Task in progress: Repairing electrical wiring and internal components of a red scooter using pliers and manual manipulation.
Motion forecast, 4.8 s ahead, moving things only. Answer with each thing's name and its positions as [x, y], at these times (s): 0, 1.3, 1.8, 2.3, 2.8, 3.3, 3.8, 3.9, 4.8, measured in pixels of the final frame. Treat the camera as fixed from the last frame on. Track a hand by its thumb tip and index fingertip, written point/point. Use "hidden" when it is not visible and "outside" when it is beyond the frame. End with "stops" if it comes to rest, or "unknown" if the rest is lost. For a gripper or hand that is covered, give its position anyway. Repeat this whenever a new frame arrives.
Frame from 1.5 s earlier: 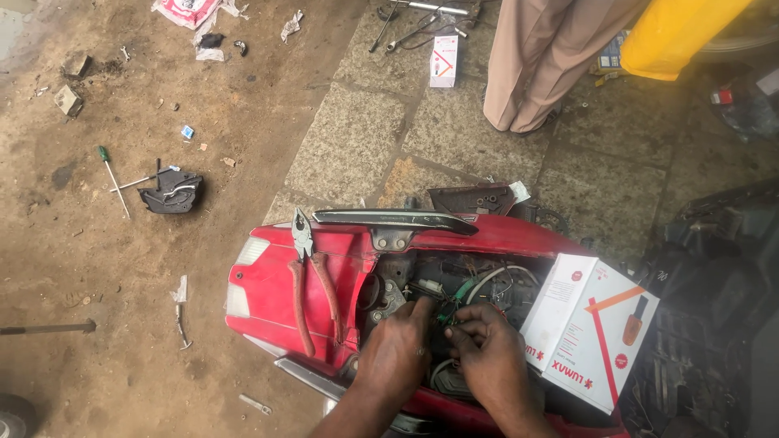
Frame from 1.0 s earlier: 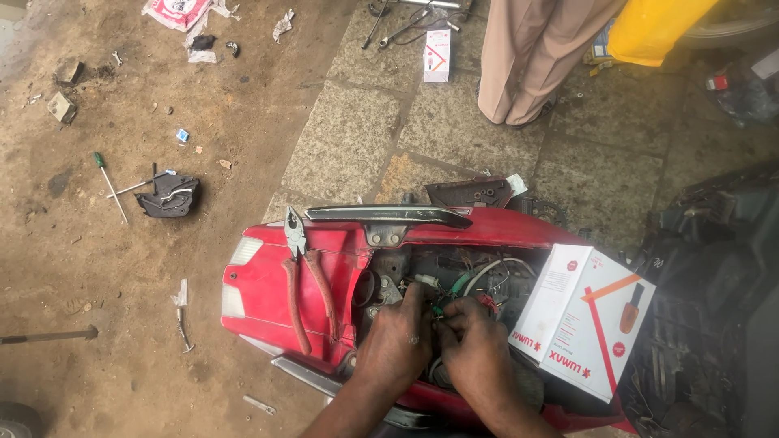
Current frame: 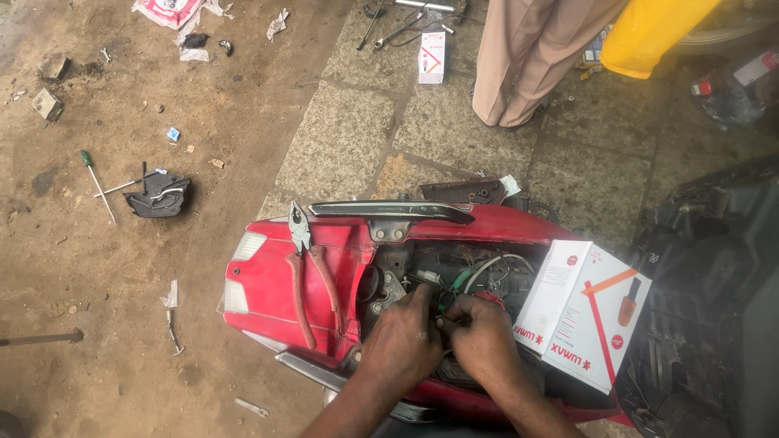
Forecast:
thin green wires with stripped ends: [439, 316] hidden hidden hidden [449, 320] [442, 326] [439, 336] [437, 337] [442, 344]

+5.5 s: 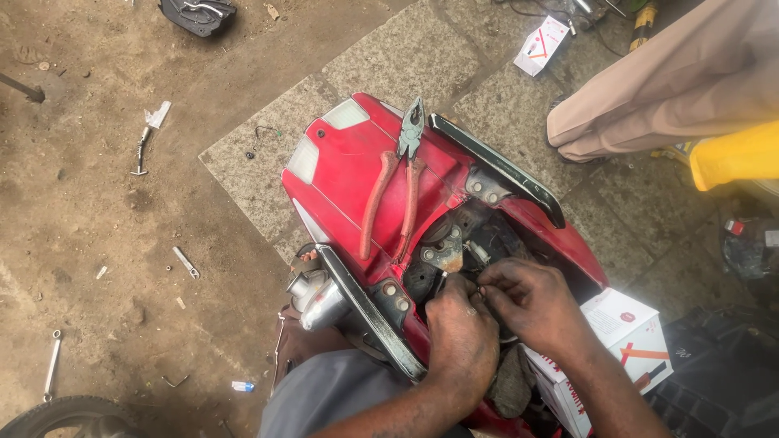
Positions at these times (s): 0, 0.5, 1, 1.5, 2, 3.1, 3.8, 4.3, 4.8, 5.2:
right hand: [488, 294]/[484, 283] [490, 292]/[487, 282] [494, 278]/[491, 280] [515, 279]/[502, 267] [507, 297]/[492, 280] [519, 303]/[494, 278] [521, 299]/[490, 278] [509, 291]/[494, 274] [500, 297]/[496, 286] [501, 279]/[502, 282]

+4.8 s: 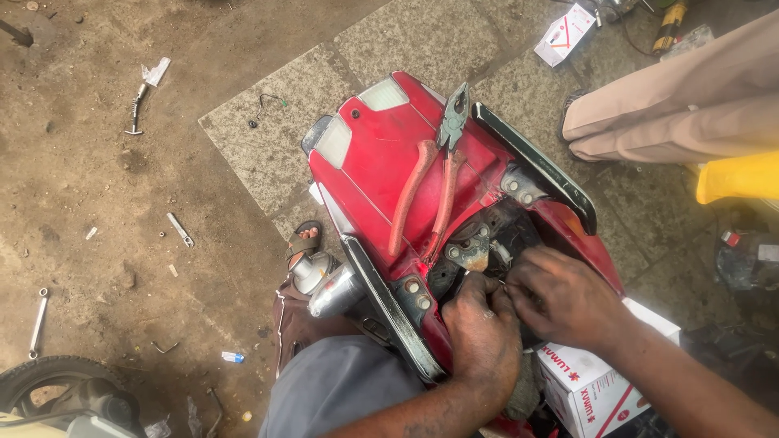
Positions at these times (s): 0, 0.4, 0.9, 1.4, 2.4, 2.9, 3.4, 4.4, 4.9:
right hand: [514, 300]/[512, 288] [517, 281]/[516, 284] [516, 303]/[512, 282] [539, 294]/[529, 269] [511, 293]/[514, 285] [524, 293]/[511, 267] [510, 268]/[510, 277] [517, 290]/[517, 274] [516, 270]/[516, 281]

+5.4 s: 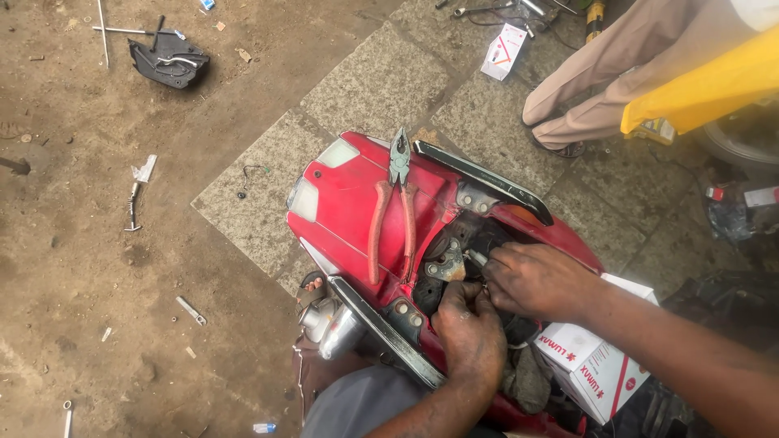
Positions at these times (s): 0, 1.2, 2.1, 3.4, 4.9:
thin green wires with stripped ends: [483, 288] [485, 285] [519, 274] hidden [542, 290]
left hand: [483, 294]/[483, 295] [479, 294]/[476, 288] [493, 283]/[505, 261] [470, 298]/[471, 290] [545, 366]/[572, 340]
right hand: [495, 293]/[498, 281] [498, 285]/[499, 282] [516, 294]/[529, 275] [524, 273]/[508, 248] [512, 379]/[545, 335]

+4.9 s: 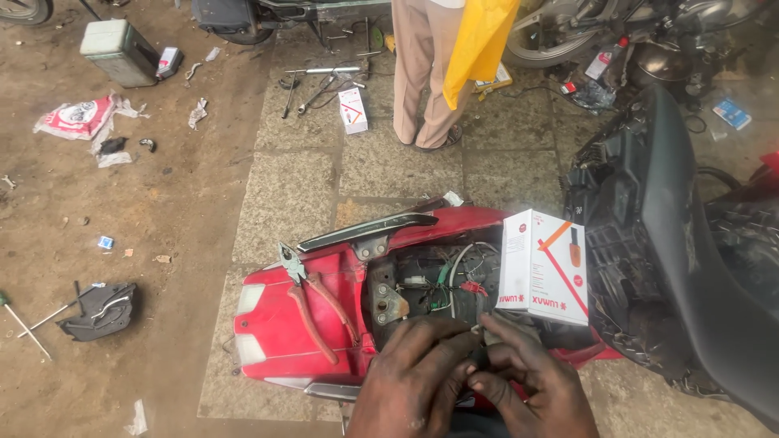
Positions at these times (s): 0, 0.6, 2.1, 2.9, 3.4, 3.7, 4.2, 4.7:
thin green wires with stripped ends: [435, 304] [435, 304] [452, 286] [454, 280] [453, 280] [454, 286] [448, 291] [433, 291]
black electrical tape roll: [476, 359] [465, 376] [454, 313] [454, 308] [452, 307] [456, 318] [444, 308] [433, 299]
left hand: [463, 362]/[465, 329] [447, 370]/[443, 360] [449, 316]/[444, 293] [445, 309]/[439, 298] [441, 309]/[444, 290] [441, 309]/[438, 297] [433, 313]/[432, 300] [436, 298]/[418, 278]
right hand: [480, 376]/[484, 320] [466, 394]/[486, 324] [454, 318]/[466, 290] [451, 314]/[463, 288] [452, 317]/[460, 283] [455, 326]/[454, 282] [452, 306]/[446, 293] [442, 300]/[438, 310]

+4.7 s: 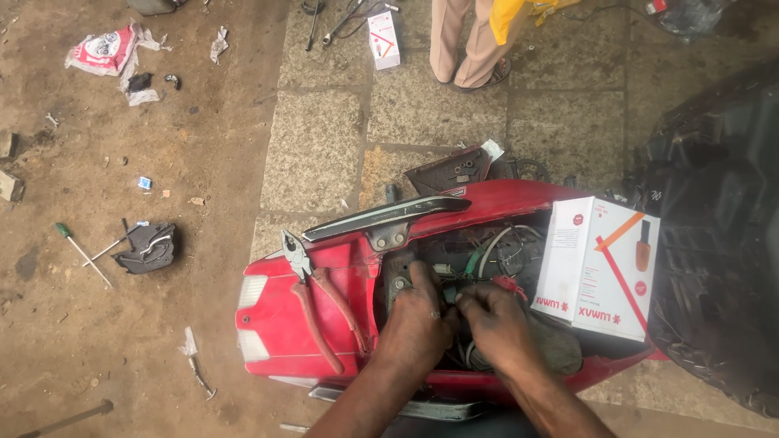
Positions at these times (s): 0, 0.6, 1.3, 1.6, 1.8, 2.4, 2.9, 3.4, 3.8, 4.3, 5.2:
thin green wires with stripped ends: [447, 305] hidden hidden hidden hidden hidden hidden hidden hidden [454, 283] [445, 294]
black electrical tape roll: [452, 294] [465, 302] [463, 315] hidden hidden hidden [460, 257] [452, 265] [469, 285] [456, 310] [453, 305]
left hand: [451, 306]/[432, 281] [447, 315]/[443, 283] [450, 295]/[458, 289] [447, 292]/[444, 288] [448, 286]/[440, 286] [451, 294]/[449, 283] [443, 287]/[437, 269] [441, 290]/[433, 261] [446, 303]/[439, 272] [433, 305]/[443, 287] [438, 310]/[434, 278]
right hand: [461, 297]/[456, 306] [480, 317]/[467, 314] [458, 328]/[460, 316] [469, 298]/[469, 293] [470, 286]/[469, 279] [464, 279]/[457, 255] [464, 272]/[470, 256] [464, 276]/[469, 247] [473, 301]/[471, 260] [461, 331]/[466, 306] [456, 302]/[459, 281]

